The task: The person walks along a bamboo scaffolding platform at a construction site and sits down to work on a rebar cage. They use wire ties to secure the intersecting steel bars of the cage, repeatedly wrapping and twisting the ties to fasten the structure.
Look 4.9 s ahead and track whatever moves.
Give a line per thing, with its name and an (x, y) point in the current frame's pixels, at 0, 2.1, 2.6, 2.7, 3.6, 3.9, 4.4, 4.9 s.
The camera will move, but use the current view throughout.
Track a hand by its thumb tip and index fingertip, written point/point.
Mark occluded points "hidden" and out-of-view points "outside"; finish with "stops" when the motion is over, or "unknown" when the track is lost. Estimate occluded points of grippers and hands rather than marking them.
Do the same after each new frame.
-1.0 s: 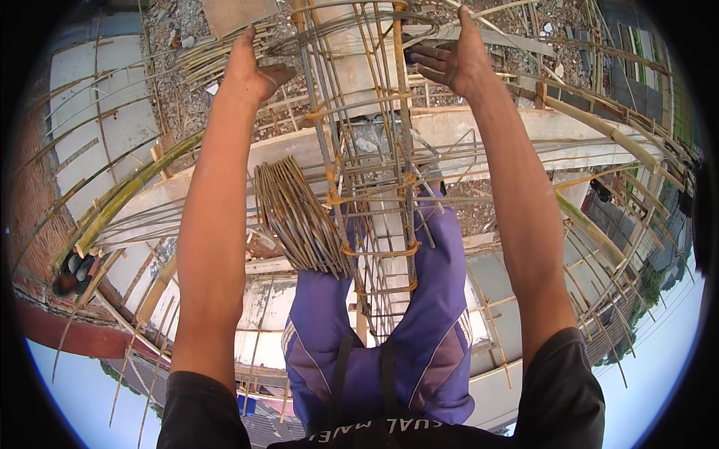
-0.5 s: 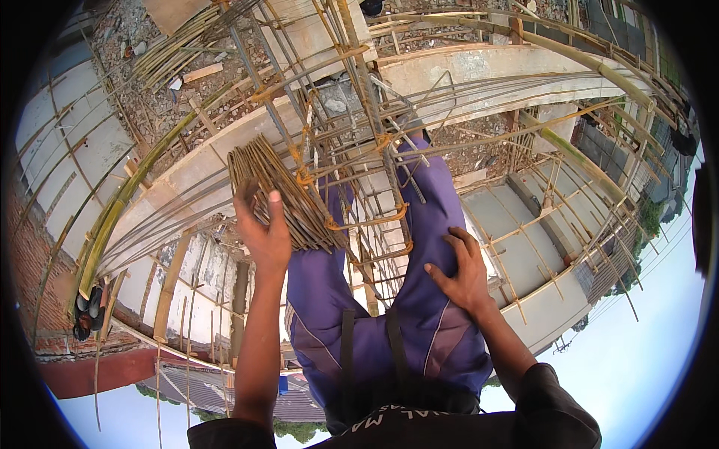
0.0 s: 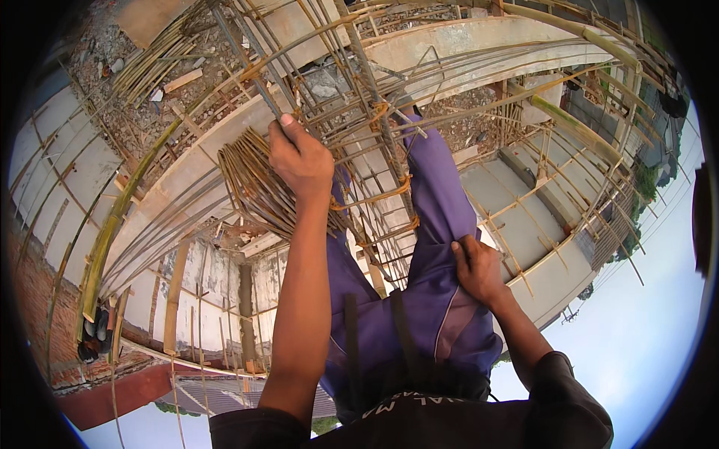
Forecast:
left hand: (288, 109)/(298, 124) (260, 112)/(258, 110) (281, 107)/(284, 110) (279, 111)/(272, 110) (248, 97)/(249, 103) (255, 80)/(253, 91) (246, 82)/(239, 89) (255, 87)/(251, 101)
right hand: (454, 247)/(462, 249) (419, 332)/(403, 318) (404, 294)/(383, 277) (402, 293)/(383, 275) (382, 273)/(375, 249) (377, 269)/(377, 244) (463, 196)/(488, 174) (479, 173)/(512, 154)

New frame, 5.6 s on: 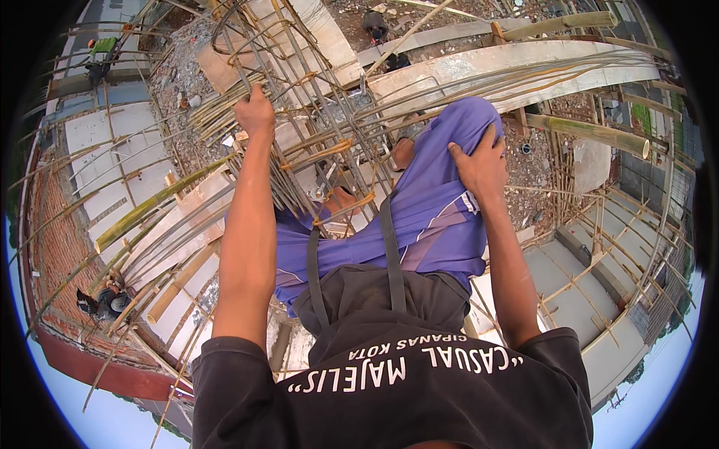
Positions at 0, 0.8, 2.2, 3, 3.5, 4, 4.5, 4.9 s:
left hand: (257, 83)/(263, 103) (265, 76)/(267, 97) (315, 179)/(269, 163) (318, 177)/(272, 161) unknown
right hand: (454, 149)/(496, 130) (451, 146)/(487, 119) (353, 160)/(357, 161) (356, 158)/(362, 161) (357, 159)/(367, 156) (358, 166)/(367, 160) (355, 171)/(368, 158) (354, 173)/(366, 159)

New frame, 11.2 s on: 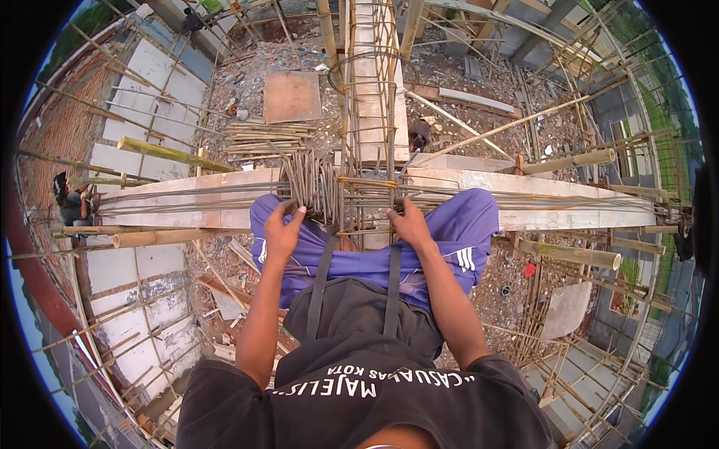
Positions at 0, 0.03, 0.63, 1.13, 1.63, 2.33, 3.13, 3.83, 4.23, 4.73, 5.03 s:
steel wire-tying pincers: hidden hidden hidden hidden hidden hidden (286, 324) (261, 360) (281, 336) (361, 264) (444, 215)
left hand: (302, 209)/(289, 201) (298, 214)/(287, 207) (297, 308)/(296, 306) (288, 316)/(292, 305) (286, 295)/(288, 285) (300, 298)/(309, 293) (296, 330)/(300, 336) (252, 392)/(253, 387) (243, 373)/(248, 355) (352, 232)/(348, 231) (350, 210)/(346, 205)
right hand: (385, 208)/(395, 200) (387, 207)/(395, 199) (390, 206)/(396, 203) (392, 203)/(402, 192) (309, 277)/(304, 265) (308, 301)/(309, 291) (313, 293)/(311, 287) (314, 295)/(311, 288) (309, 267)/(299, 271) (364, 291)/(366, 288) (412, 228)/(409, 220)

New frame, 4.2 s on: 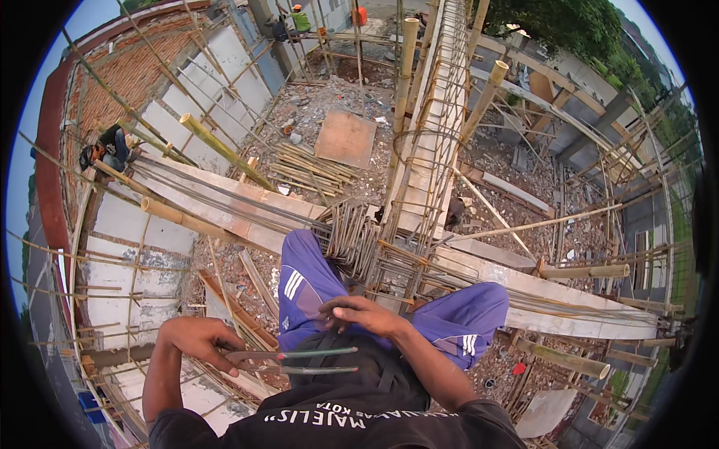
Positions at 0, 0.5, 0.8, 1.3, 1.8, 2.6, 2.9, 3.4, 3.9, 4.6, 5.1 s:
steel wire-tying pincers: (283, 360) (380, 325) (465, 306) (425, 307) (382, 299) (379, 294) (379, 294) (378, 301) hidden hidden hidden
left hand: (234, 377)/(244, 363) (386, 297)/(381, 295) (384, 275)/(381, 270) (377, 339)/(379, 324) (376, 307)/(372, 285) (371, 292)/(370, 283) (374, 294)/(375, 285) (383, 309)/(380, 283) (406, 243)/(399, 234) (440, 136)/(436, 134) (440, 142)/(439, 141)
right hand: (333, 312)/(320, 311) (373, 350)/(373, 348) (433, 310)/(432, 302) (410, 303)/(417, 288) (380, 299)/(390, 289) (378, 308)/(382, 295) (397, 297)/(403, 286) (422, 261)/(439, 258) (419, 255)/(427, 257) (416, 258)/(420, 260) (417, 258)/(420, 263)

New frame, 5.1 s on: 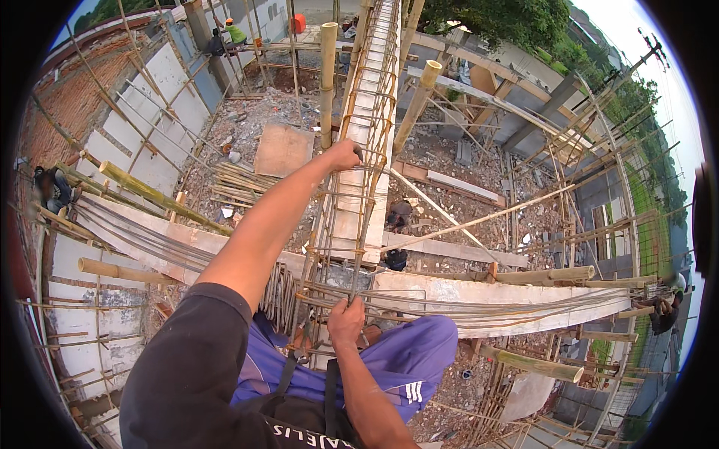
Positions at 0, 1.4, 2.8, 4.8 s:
coil of dark tie wire: (359, 177) (370, 183) (378, 184) (365, 179)
right hand: (345, 299)/(350, 303) (340, 295)/(345, 296) (359, 197)/(361, 174) (361, 175)/(358, 163)

